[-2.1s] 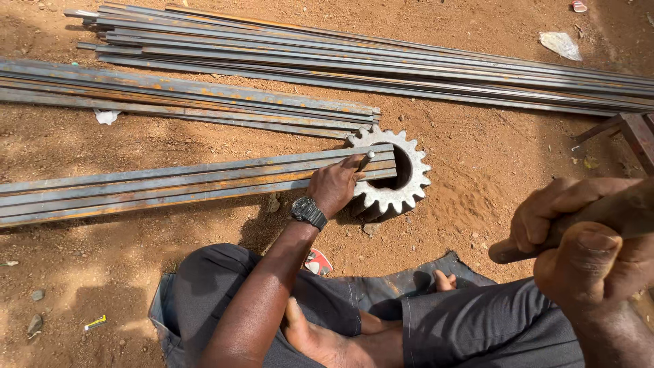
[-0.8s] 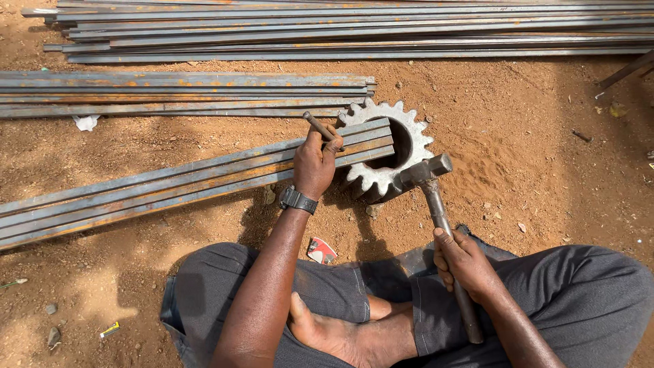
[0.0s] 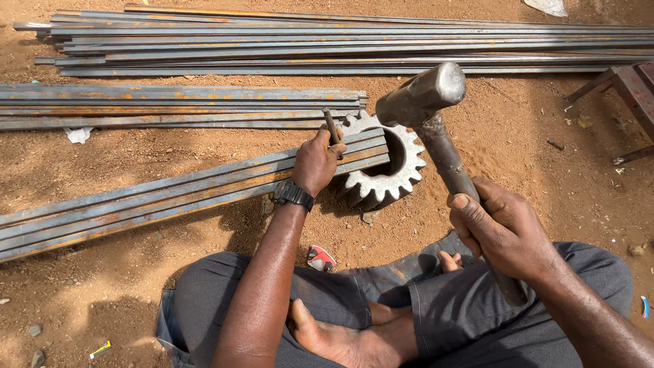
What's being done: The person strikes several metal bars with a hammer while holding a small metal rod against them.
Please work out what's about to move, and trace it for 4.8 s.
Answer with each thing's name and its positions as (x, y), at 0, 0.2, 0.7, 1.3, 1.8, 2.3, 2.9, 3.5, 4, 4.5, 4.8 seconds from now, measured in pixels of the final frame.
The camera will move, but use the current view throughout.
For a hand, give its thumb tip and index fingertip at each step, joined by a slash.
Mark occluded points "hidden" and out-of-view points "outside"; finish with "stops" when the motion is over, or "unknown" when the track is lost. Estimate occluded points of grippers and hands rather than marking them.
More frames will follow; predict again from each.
metal-handled hammer: (446, 158) (505, 119) (439, 177) (435, 220) (436, 219) (435, 221) (398, 133) (443, 219) (439, 216) (438, 215) (437, 209)
small metal punch rod: (332, 130) (342, 136) (346, 136) (320, 123) (322, 124) (336, 124) (341, 132) (316, 113) (321, 112) (327, 113) (339, 126)
left hand: (344, 146)/(339, 138) (347, 151)/(341, 142) (345, 149)/(343, 146) (339, 133)/(333, 128) (339, 133)/(333, 127) (345, 137)/(339, 129) (340, 144)/(338, 133) (331, 120)/(326, 116) (338, 120)/(331, 116) (344, 121)/(338, 116) (342, 133)/(339, 123)
right hand: (460, 199)/(460, 220) (510, 178)/(493, 188) (440, 186)/(446, 214) (437, 237)/(438, 257) (437, 236)/(438, 255) (435, 235)/(437, 252) (410, 142)/(425, 153) (444, 232)/(445, 252) (439, 232)/(441, 252) (437, 231)/(439, 252) (440, 221)/(445, 238)

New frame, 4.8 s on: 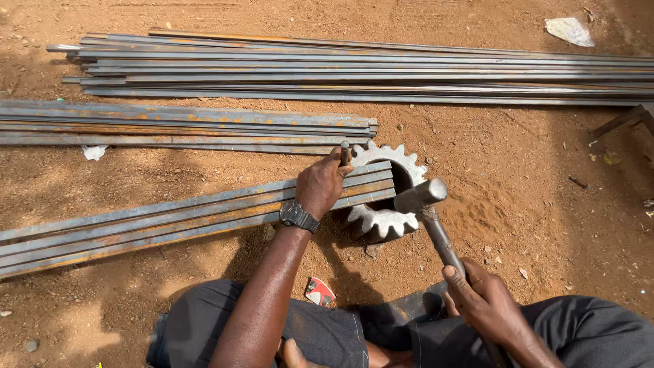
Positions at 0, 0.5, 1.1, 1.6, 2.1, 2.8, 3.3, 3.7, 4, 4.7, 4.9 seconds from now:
metal-handled hammer: (446, 250) (405, 182) (444, 256) (441, 260) (440, 262) (436, 259) (431, 258) (428, 255) (429, 256) stops
small metal punch rod: (344, 155) (351, 148) (334, 175) (338, 181) (320, 193) (314, 184) (281, 161) (316, 173) (319, 174) (323, 176) (335, 178)
bunch of four long square metal bars: (199, 218) (199, 218) (184, 225) (190, 219) (190, 227) (182, 222) (192, 218) stops
left hand: (348, 162)/(345, 152) (343, 164)/(344, 151) (339, 221)/(319, 178) (323, 217)/(320, 187) (305, 228)/(301, 197) (308, 227)/(297, 191) (311, 183)/(304, 171) (337, 187)/(329, 179) (339, 190)/(331, 180) (342, 193)/(335, 181) (346, 199)/(339, 183)
right hand: (447, 265)/(453, 283) (411, 196)/(425, 208) (439, 260)/(440, 281) (433, 262)/(435, 279) (434, 267)/(435, 283) (430, 265)/(433, 282) (426, 265)/(429, 283) (422, 263)/(425, 280) (422, 264)/(424, 281) (421, 266)/(425, 283) (423, 270)/(426, 286)

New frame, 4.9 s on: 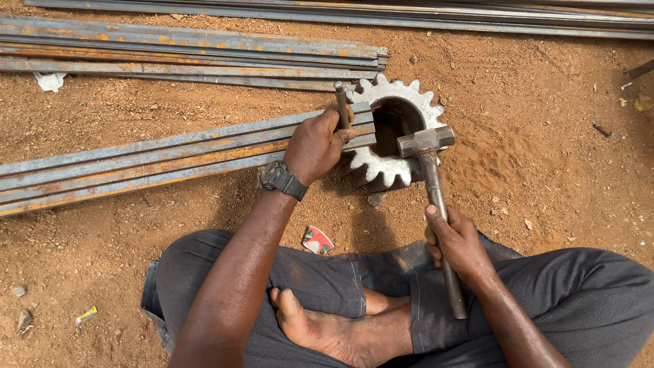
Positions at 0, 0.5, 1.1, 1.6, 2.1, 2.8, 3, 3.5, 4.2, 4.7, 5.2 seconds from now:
metal-handled hammer: (436, 200) outside (461, 220) (459, 215) (457, 214) outside (447, 145) (445, 223) (448, 221) (472, 194) (444, 117)
small metal punch rod: (342, 107) (362, 113) (330, 89) (338, 95) (340, 93) (363, 108) (366, 99) (325, 81) (335, 80) (363, 89) (362, 89)
left hand: (354, 132)/(346, 114) (357, 134)/(354, 106) (354, 107)/(346, 100) (358, 114)/(353, 104) (359, 115)/(355, 105) (356, 124)/(356, 110) (352, 118)/(357, 108) (350, 97)/(340, 88) (356, 99)/(348, 90) (355, 108)/(355, 84) (356, 111)/(355, 92)
right hand: (431, 210)/(432, 226) outside/(644, 165) (450, 236)/(459, 241) (451, 231)/(461, 241) (448, 233)/(457, 241) (574, 146)/(560, 165) (442, 174)/(457, 181) (437, 237)/(443, 251) (438, 236)/(440, 248) (473, 216)/(473, 230) (437, 138)/(453, 161)

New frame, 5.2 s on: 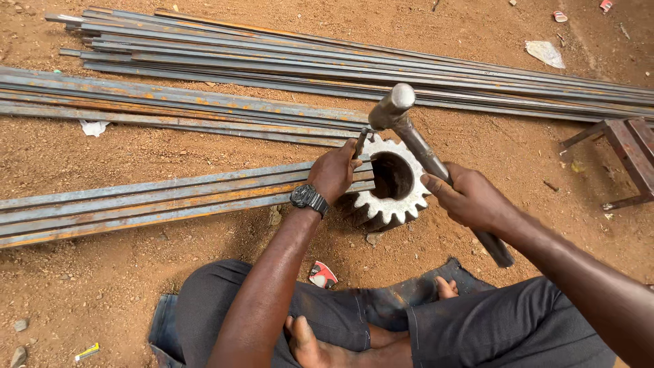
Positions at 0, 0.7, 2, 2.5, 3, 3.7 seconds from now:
metal-handled hammer: (431, 164) (449, 244) (446, 240) (444, 231) (553, 61) (457, 214)
small metal punch rod: (361, 143) (326, 130) (337, 128) (351, 131) (357, 131) (228, 137)
left hand: (356, 161)/(355, 145) (345, 140)/(334, 134) (355, 142)/(347, 135) (358, 148)/(348, 133) (355, 149)/(350, 128) (248, 134)/(243, 135)
right hand: (427, 179)/(441, 199) (447, 252)/(447, 272) (445, 249)/(445, 272) (445, 240)/(449, 261) (489, 131)/(488, 152) (456, 219)/(449, 232)

